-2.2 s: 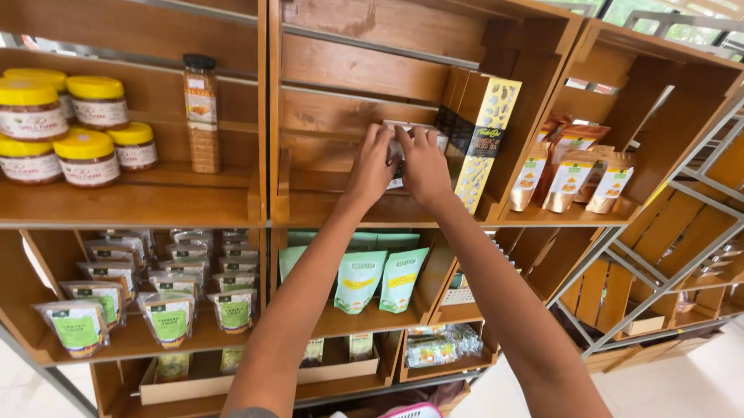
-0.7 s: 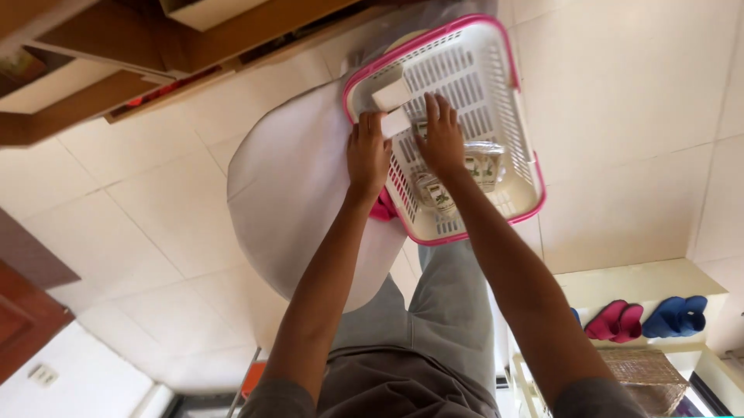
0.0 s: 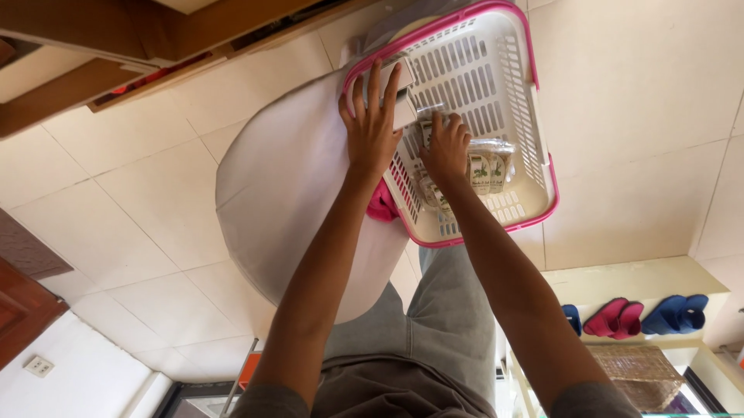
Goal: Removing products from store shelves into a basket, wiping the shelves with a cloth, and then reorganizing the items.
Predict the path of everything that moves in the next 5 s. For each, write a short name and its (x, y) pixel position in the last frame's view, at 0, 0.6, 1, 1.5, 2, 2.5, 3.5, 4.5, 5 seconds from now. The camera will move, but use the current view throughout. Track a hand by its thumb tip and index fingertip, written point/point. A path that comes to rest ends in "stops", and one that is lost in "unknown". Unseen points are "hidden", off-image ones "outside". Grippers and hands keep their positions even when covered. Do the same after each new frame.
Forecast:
clear packet with leaf label: (431, 125) (433, 121) (450, 117) stops
left hand: (400, 130)/(394, 66) (387, 127)/(406, 73) (394, 133)/(405, 71) (347, 187)/(343, 171) unknown
right hand: (423, 151)/(439, 111) (430, 141)/(448, 93) (399, 126)/(416, 73) (436, 117)/(458, 69) unknown

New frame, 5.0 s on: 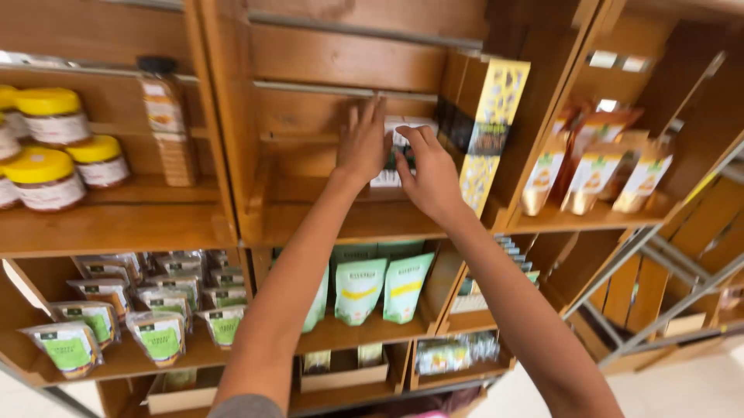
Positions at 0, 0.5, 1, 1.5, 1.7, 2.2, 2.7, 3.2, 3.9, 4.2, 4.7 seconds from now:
small white and black box: (389, 157) (375, 158) outside (439, 412) (428, 347) (423, 393) outside stops
small white and black box: (423, 132) (423, 132) (423, 132) (423, 132) (423, 132) (423, 132) (423, 132) (414, 163) (412, 236) (478, 369) outside
left hand: (386, 129)/(382, 95) (370, 171)/(365, 143) (442, 409)/(452, 361) (427, 402)/(434, 385) (417, 341)/(425, 328) (437, 374)/(436, 367) (411, 245)/(415, 217) (389, 166)/(396, 139) (408, 263)/(401, 220) (455, 392)/(470, 356) outside/(436, 409)
right hand: (399, 155)/(398, 130) (380, 173)/(377, 133) (469, 406)/(462, 363) (448, 400)/(444, 380) (442, 345)/(441, 325) (439, 399)/(437, 399) (431, 223)/(429, 218) (407, 174)/(401, 133) (423, 264)/(429, 224) (480, 400)/(495, 353) outside

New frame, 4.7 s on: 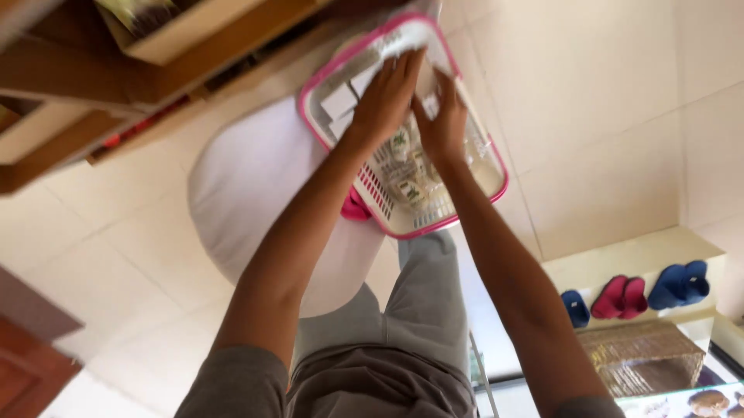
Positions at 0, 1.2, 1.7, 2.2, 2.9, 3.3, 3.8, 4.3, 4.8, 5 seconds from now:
small white and black box: (423, 84) hidden hidden hidden (416, 37) stops
tall yellow box with black band: hidden hidden hidden hidden (495, 103) (443, 47) (447, 20) stops
right hand: (410, 96)/(435, 66) outside unknown

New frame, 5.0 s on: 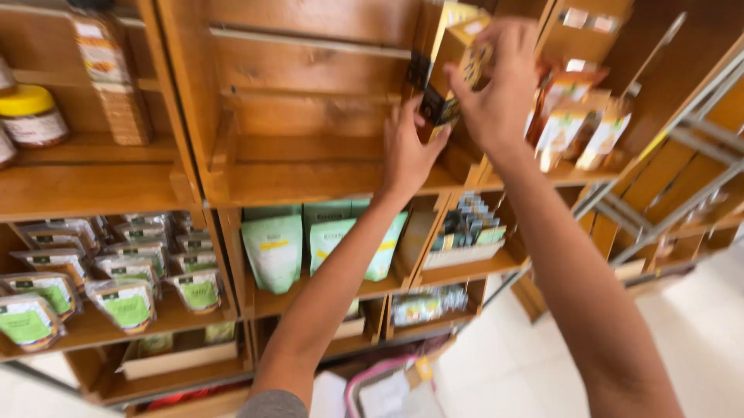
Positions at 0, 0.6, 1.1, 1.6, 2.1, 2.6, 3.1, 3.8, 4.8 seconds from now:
tall yellow box with black band: (453, 81) (495, 348) (439, 406) (418, 391) (408, 383) stops
tall yellow box with black band: (432, 52) hidden hidden hidden hidden (435, 90) (429, 79) (485, 385) (424, 370)
left hand: (448, 128)/(420, 93) (486, 383)/(483, 336) outside/(429, 391) (412, 407)/(403, 376) (422, 370)/(405, 334) (437, 125)/(415, 89) (420, 137)/(411, 111) outside/(461, 377) (422, 395)/(425, 355)
right hand: (453, 66)/(484, 28) (506, 361)/(507, 313) (436, 410)/(441, 384) (413, 397)/(422, 366) (437, 357)/(449, 336) (447, 94)/(465, 62) (416, 95)/(468, 43) (498, 398)/(510, 353) (420, 374)/(427, 355)

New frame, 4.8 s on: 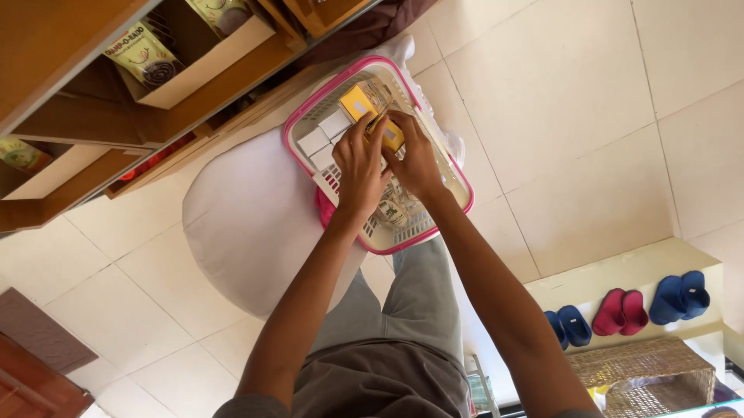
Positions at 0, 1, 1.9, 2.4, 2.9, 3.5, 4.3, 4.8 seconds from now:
tall yellow box with black band: (389, 134) (402, 144) stops
tall yellow box with black band: hidden hidden hidden (443, 285) (412, 165) (399, 181) (404, 167) (373, 201)

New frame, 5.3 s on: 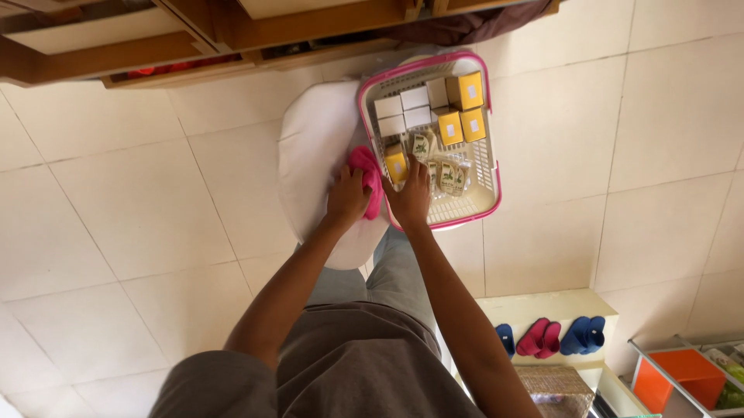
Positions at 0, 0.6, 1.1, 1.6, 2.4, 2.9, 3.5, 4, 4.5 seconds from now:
tall yellow box with black band: (396, 164) (390, 237) (390, 237) (390, 237) (390, 237) (390, 237) hidden hidden hidden
pink cloth: (365, 180) (357, 250) (349, 358) (260, 388) hidden hidden hidden hidden hidden
left hand: (367, 202)/(357, 181) (304, 247)/(326, 236) (313, 396)/(310, 343) outside unknown
right hand: (383, 177)/(410, 152) (408, 279)/(409, 235) (429, 376)/(456, 343) outside/(294, 362) unknown

